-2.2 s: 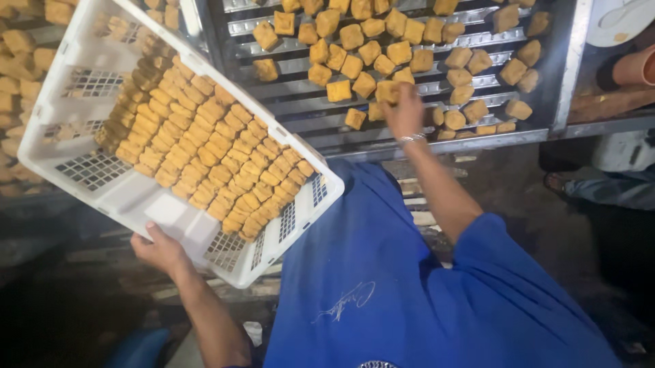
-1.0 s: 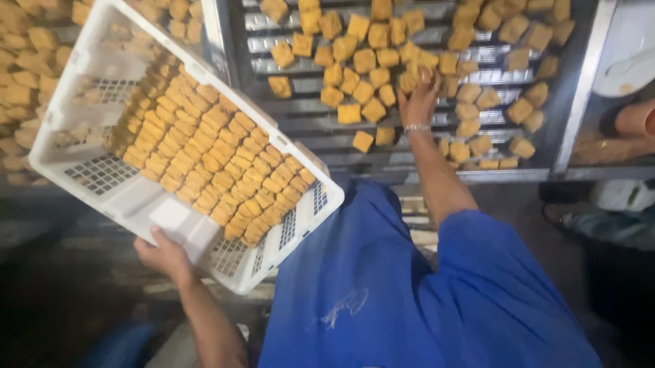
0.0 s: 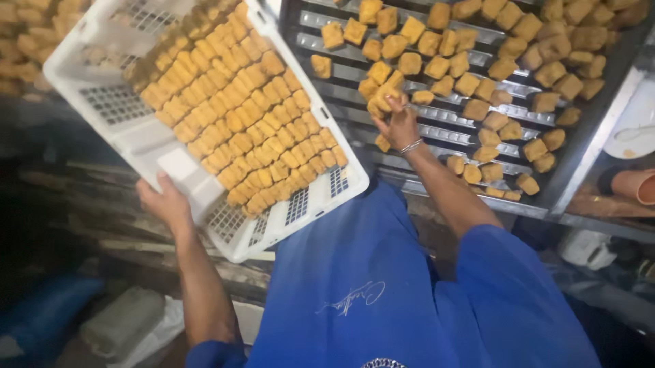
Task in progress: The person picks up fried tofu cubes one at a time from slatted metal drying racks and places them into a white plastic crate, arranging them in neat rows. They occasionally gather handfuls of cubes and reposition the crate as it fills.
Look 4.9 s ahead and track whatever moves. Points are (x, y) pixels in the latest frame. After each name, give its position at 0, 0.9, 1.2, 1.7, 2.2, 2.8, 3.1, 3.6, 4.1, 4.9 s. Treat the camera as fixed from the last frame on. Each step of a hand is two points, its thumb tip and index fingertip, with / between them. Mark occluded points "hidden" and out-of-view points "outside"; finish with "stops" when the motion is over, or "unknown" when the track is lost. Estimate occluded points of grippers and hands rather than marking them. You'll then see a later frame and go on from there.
white plastic crate: (207, 112) (228, 117) (231, 116) (213, 123) (205, 119) (205, 104) (205, 100) (203, 102) (204, 105) (201, 123)
handful of fried tofu cubes: (385, 94) (307, 169) (309, 171) (319, 167) (316, 168) (307, 176) (308, 175) (303, 178) (307, 180) (315, 175)
handful of fried tofu cubes: hidden hidden hidden (394, 149) (384, 139) (434, 102) (482, 111) (483, 84) (489, 73) (440, 61)
left hand: (162, 173)/(153, 172) (285, 172)/(288, 169) (299, 180)/(304, 169) (299, 187)/(290, 170) (297, 187)/(285, 172) (295, 191)/(282, 172) (294, 192)/(281, 172) (291, 197)/(278, 180) (294, 195)/(281, 179) (300, 198)/(287, 181)
right hand: (373, 116)/(388, 93) (328, 173)/(320, 168) (318, 166)/(302, 160) (390, 98)/(386, 96) (382, 148)/(387, 137) (414, 109)/(439, 97) (469, 109)/(498, 107) (458, 88)/(500, 83) (460, 82)/(504, 65) (427, 85)/(439, 58)

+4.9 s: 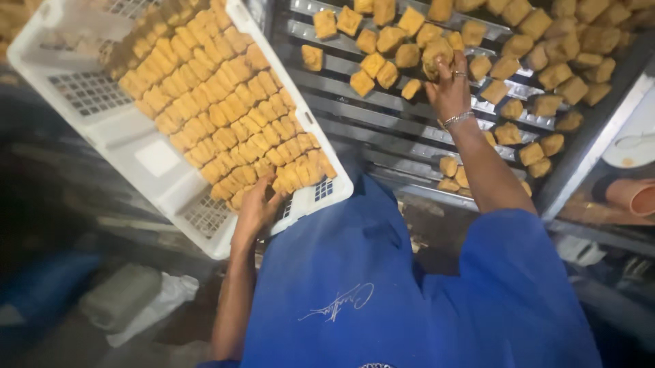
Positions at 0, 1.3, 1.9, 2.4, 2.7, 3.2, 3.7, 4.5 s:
white plastic crate: (184, 114) (220, 131) (228, 96) (191, 105) (184, 102) (178, 94) (177, 97) (181, 115)
handful of fried tofu cubes: (438, 56) (248, 192) (245, 188) (256, 196) (244, 205) stops
handful of fried tofu cubes: hidden hidden hidden (434, 100) (438, 105) (474, 75) (460, 48) (413, 20)
left hand: (286, 193)/(274, 175) (308, 217)/(308, 211) (250, 189)/(248, 192) (239, 192)/(228, 183) (146, 182)/(126, 173) (154, 178)/(129, 170) (158, 180)/(134, 173) (169, 181)/(148, 175)
right hand: (424, 80)/(437, 54) (278, 193)/(256, 193) (259, 189)/(260, 182) (434, 115)/(447, 95) (437, 122)/(445, 106) (453, 87)/(467, 74) (440, 61)/(472, 44) (401, 41)/(408, 10)

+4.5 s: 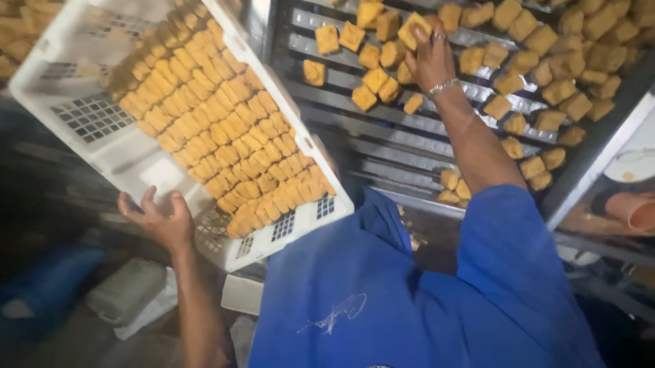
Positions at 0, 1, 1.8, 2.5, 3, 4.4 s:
white plastic crate: (184, 128) (192, 133) (216, 132) (200, 126) (188, 125) (189, 129)
handful of fried tofu cubes: (418, 31) (365, 9) (295, 43) (290, 181) (304, 188) (305, 186)
left hand: (174, 194)/(153, 189) (180, 193)/(163, 188) (180, 180)/(163, 177) (278, 176)/(272, 168) (270, 184)/(260, 169) (277, 189)/(261, 173)
right hand: (405, 51)/(413, 23) (352, 40)/outside (298, 80)/(292, 41) (287, 178)/(288, 168) (395, 101)/(405, 82) (379, 87)/(402, 69)

